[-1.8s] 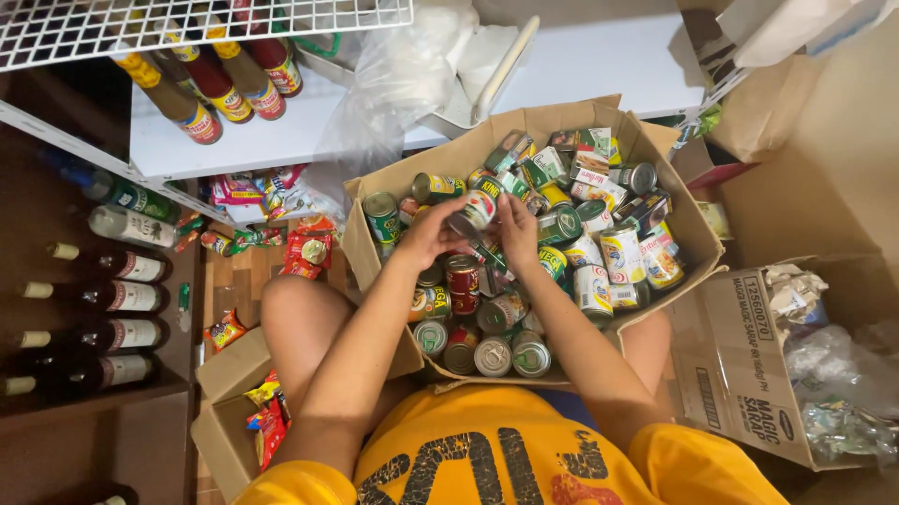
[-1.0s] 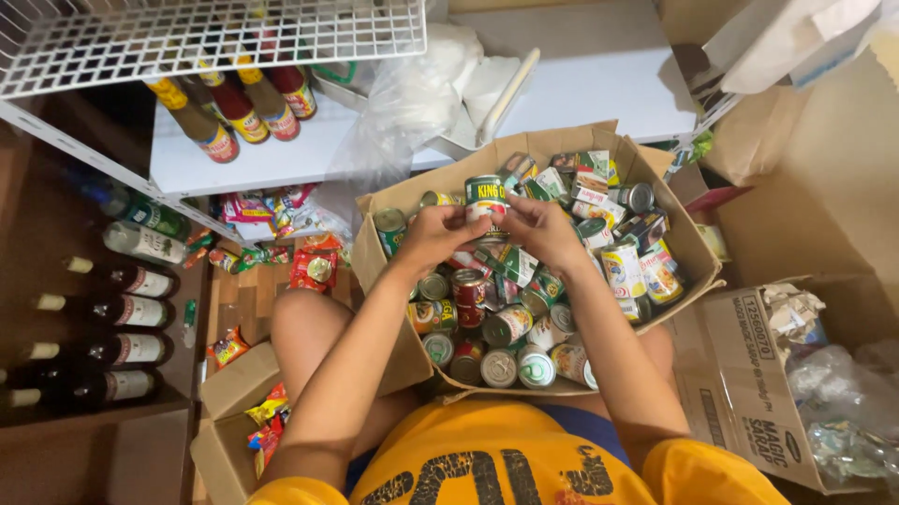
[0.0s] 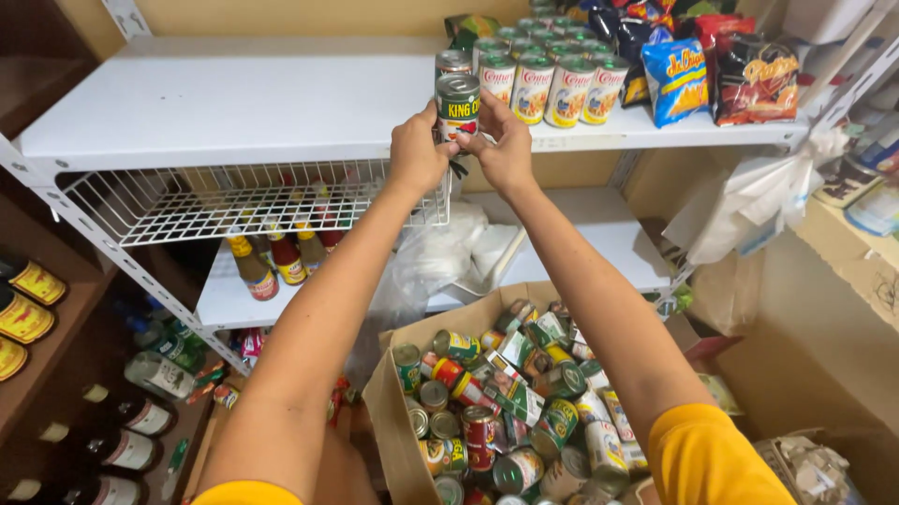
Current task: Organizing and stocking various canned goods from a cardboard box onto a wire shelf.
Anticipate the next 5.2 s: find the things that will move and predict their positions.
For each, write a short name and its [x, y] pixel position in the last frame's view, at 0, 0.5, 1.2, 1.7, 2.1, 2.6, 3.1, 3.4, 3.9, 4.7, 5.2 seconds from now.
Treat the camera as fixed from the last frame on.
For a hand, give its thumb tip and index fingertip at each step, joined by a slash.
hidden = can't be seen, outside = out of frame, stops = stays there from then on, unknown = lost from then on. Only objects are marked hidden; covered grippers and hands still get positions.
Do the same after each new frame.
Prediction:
green King Cup sardine can: [458, 108] [453, 94] [452, 90] [453, 84] [452, 89] [455, 102] stops
left hand: [458, 148]/[447, 107] [447, 135]/[435, 109] [447, 130]/[433, 107] [447, 126]/[433, 105] [448, 129]/[434, 112] [452, 128]/[431, 84] [496, 314]/[497, 300] [497, 335]/[495, 327] [490, 332]/[491, 331] [499, 353]/[486, 362] [468, 333]/[466, 333]
right hand: [458, 139]/[478, 87] [454, 125]/[469, 89] [453, 120]/[468, 112] [455, 116]/[467, 112] [454, 119]/[467, 119] [471, 125]/[478, 119] [540, 312]/[537, 306] [532, 337]/[533, 324] [529, 348]/[530, 345] [499, 348]/[520, 339] [518, 329]/[508, 337]

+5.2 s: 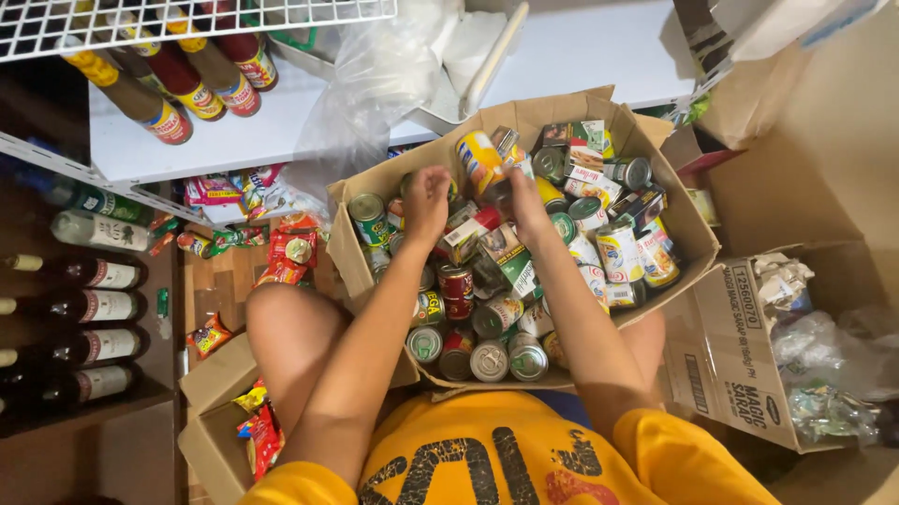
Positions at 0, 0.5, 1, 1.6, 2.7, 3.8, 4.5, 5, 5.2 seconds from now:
yellow Argentina can: [480, 161] [476, 173] [488, 174] [446, 8] outside outside outside outside outside
left hand: [447, 174]/[445, 173] [467, 191]/[483, 187] [481, 197]/[485, 173] [442, 54]/outside outside outside outside outside [424, 59]/[415, 23]
right hand: [509, 167]/[496, 176] [510, 183]/[488, 165] [504, 185]/[486, 179] [458, 42]/[453, 6] outside outside outside outside [483, 71]/[479, 55]

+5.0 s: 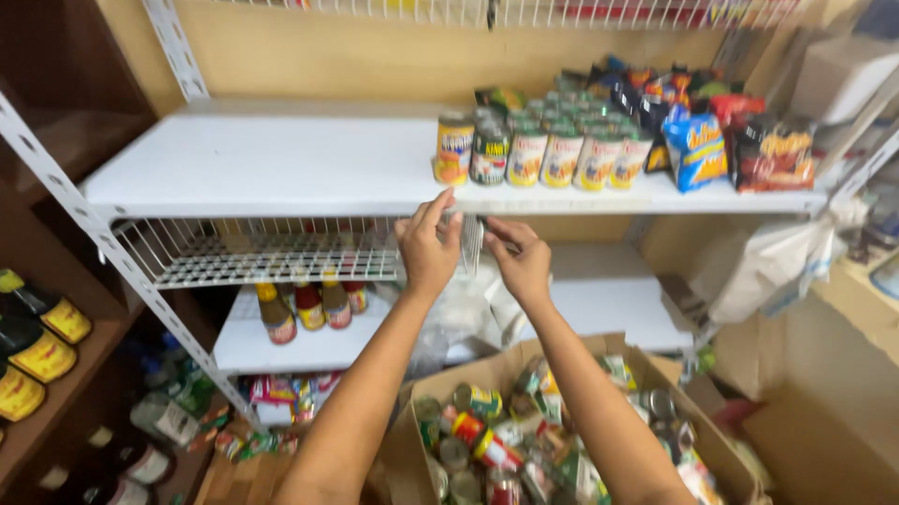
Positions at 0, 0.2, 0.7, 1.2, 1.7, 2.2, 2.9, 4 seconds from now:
yellow Argentina can: hidden hidden [556, 382] [549, 381] [542, 379] [539, 385] [518, 405] [513, 307]
left hand: [458, 216]/[450, 189] [492, 308]/[488, 288] [502, 393]/[505, 383] [507, 410]/[514, 397] [517, 407]/[519, 397] [528, 398]/[524, 401] [498, 384]/[514, 396] [515, 321]/[513, 300]
right hand: [490, 233]/[492, 217] [527, 318]/[524, 308] [557, 401]/[555, 397] [550, 386]/[552, 378] [538, 389]/[549, 355] [556, 406]/[561, 405] [529, 419]/[514, 409] [525, 319]/[514, 311]

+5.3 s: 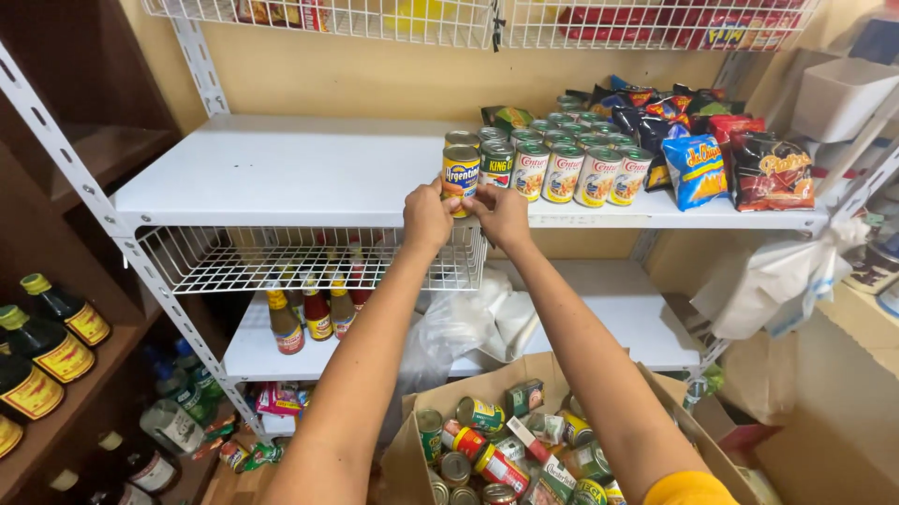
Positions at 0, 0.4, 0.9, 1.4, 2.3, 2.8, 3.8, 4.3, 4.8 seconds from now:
left hand: [458, 201]/[449, 184] [458, 199]/[446, 184] [460, 200]/[449, 182] [455, 204]/[446, 183] [461, 213]/[455, 191] [492, 371]/[484, 354] [508, 422]/[515, 408] [517, 413]/[515, 412] [522, 422]/[506, 393]
right hand: [465, 202]/[471, 186] [465, 199]/[470, 193] [467, 199]/[473, 195] [463, 202]/[471, 198] [472, 224]/[481, 207] [519, 367]/[518, 363] [569, 423]/[572, 409] [561, 426]/[563, 416] [504, 402]/[494, 385]

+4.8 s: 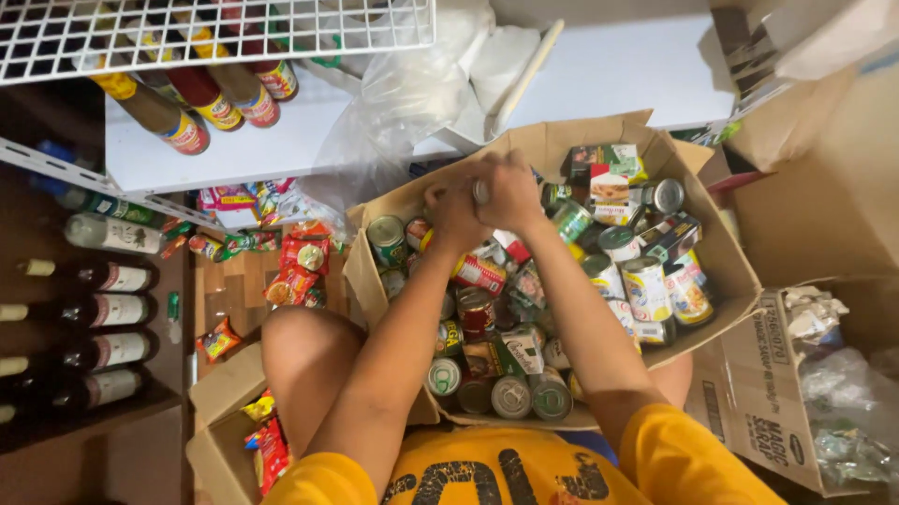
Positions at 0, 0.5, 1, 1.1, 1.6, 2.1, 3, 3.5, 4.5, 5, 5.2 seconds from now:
small yellow Argentina can: [480, 191] [495, 191] [494, 189] [493, 186] [470, 66] outside outside outside outside hidden hidden
left hand: [499, 211]/[481, 179] [495, 199]/[492, 181] [493, 179]/[481, 184] [493, 177]/[478, 176] [464, 68]/[456, 56] outside outside outside outside [525, 123]/[533, 103] [572, 202]/[577, 187]
right hand: [477, 193]/[465, 172] [517, 194]/[499, 194] [501, 204]/[497, 187] [499, 200]/[498, 183] [473, 91]/[472, 54] outside outside outside outside [625, 148]/[620, 132] [641, 192]/[643, 181]

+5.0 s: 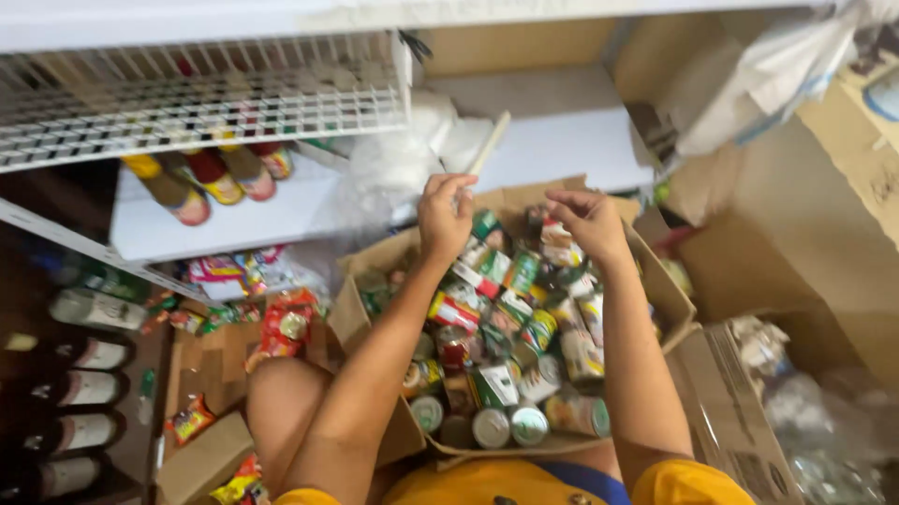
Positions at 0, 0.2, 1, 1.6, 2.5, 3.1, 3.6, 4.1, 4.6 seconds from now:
white Carnation milk can: hidden hidden hidden hidden hidden [535, 264] [525, 246] stops
white and yellow milk can: hidden [577, 360] [577, 360] [577, 360] [577, 360] [577, 360] [577, 360] [553, 305] [460, 267]
white and yellow can with metal lid: hidden hidden hidden hidden [568, 323] [549, 314] [555, 284] [560, 267] [531, 252]
left hand: [468, 194]/[471, 179] [519, 254]/[521, 241] [551, 298]/[543, 295] [546, 297]/[538, 275] [521, 281]/[494, 258] [571, 330]/[515, 280] [567, 341]/[550, 300] [557, 320]/[539, 287] [472, 275]/[451, 242]
right hand: [551, 207]/[546, 196] [575, 241]/[576, 233] [557, 271]/[580, 237] [553, 263]/[583, 245] [549, 303]/[557, 266] [534, 241]/[530, 234] [563, 330]/[576, 269] [551, 276]/[575, 250] [535, 254]/[552, 229]

